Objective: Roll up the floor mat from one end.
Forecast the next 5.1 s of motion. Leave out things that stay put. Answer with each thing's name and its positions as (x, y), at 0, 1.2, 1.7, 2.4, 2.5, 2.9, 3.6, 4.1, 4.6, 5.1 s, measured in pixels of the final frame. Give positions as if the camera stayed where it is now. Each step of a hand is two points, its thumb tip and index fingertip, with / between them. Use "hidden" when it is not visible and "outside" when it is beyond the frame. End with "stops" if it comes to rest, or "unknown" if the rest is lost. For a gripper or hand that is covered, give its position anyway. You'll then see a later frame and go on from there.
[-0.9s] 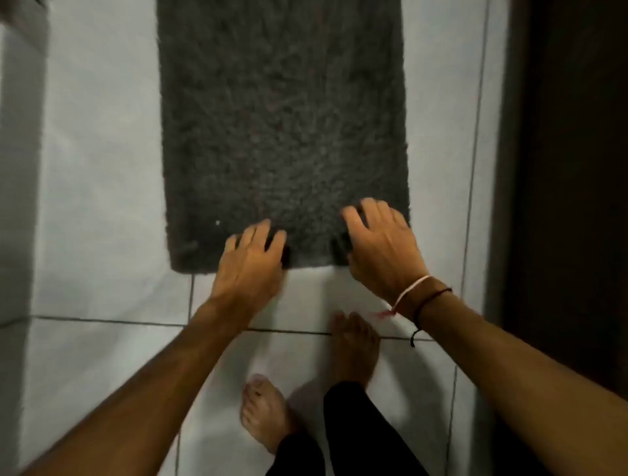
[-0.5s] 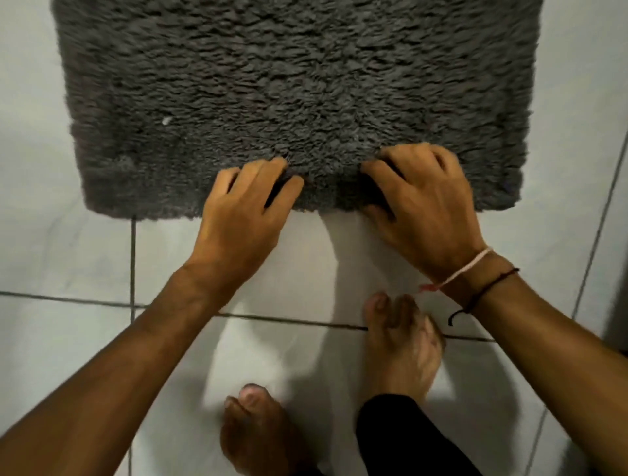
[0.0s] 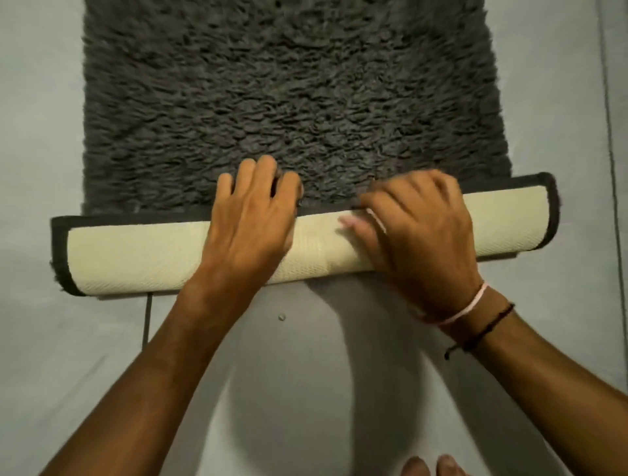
dark gray shaggy floor mat with cream backing: (297, 142) (294, 45) (292, 102) (298, 26) (295, 23) (316, 117) (318, 121) (313, 61) (318, 54) (312, 141)
left hand: (281, 191)/(278, 195) (234, 204)/(262, 159) (238, 247)/(233, 142) (280, 121)/(240, 12) (279, 114)/(244, 4) (284, 215)/(257, 142) (304, 175)/(276, 112) (332, 114)/outside (289, 98)/outside (293, 191)/(286, 85)
right hand: (343, 215)/(368, 206) (381, 193)/(367, 161) (318, 283)/(364, 199) (344, 133)/(390, 33) (355, 139)/(386, 26) (387, 234)/(403, 153) (373, 127)/(409, 43) (355, 41)/outside (385, 104)/outside (404, 162)/(459, 122)

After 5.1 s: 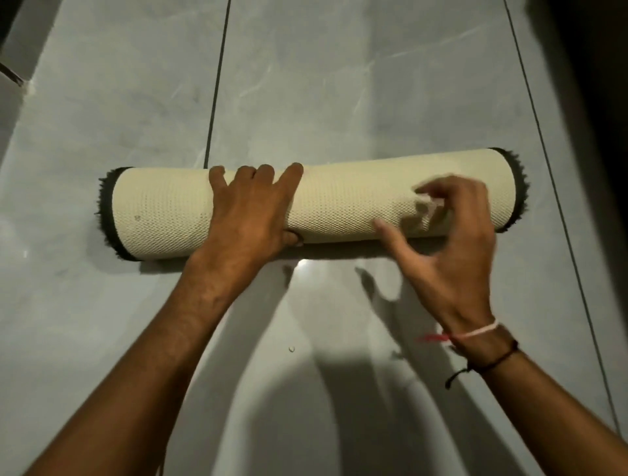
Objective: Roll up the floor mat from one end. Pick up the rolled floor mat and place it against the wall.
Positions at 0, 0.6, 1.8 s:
dark gray shaggy floor mat with cream backing: (314, 203) (307, 189) outside
left hand: (300, 243)/(294, 168) (310, 211)/(294, 150) outside
right hand: (379, 222)/(416, 194) (457, 134)/(428, 170) unknown

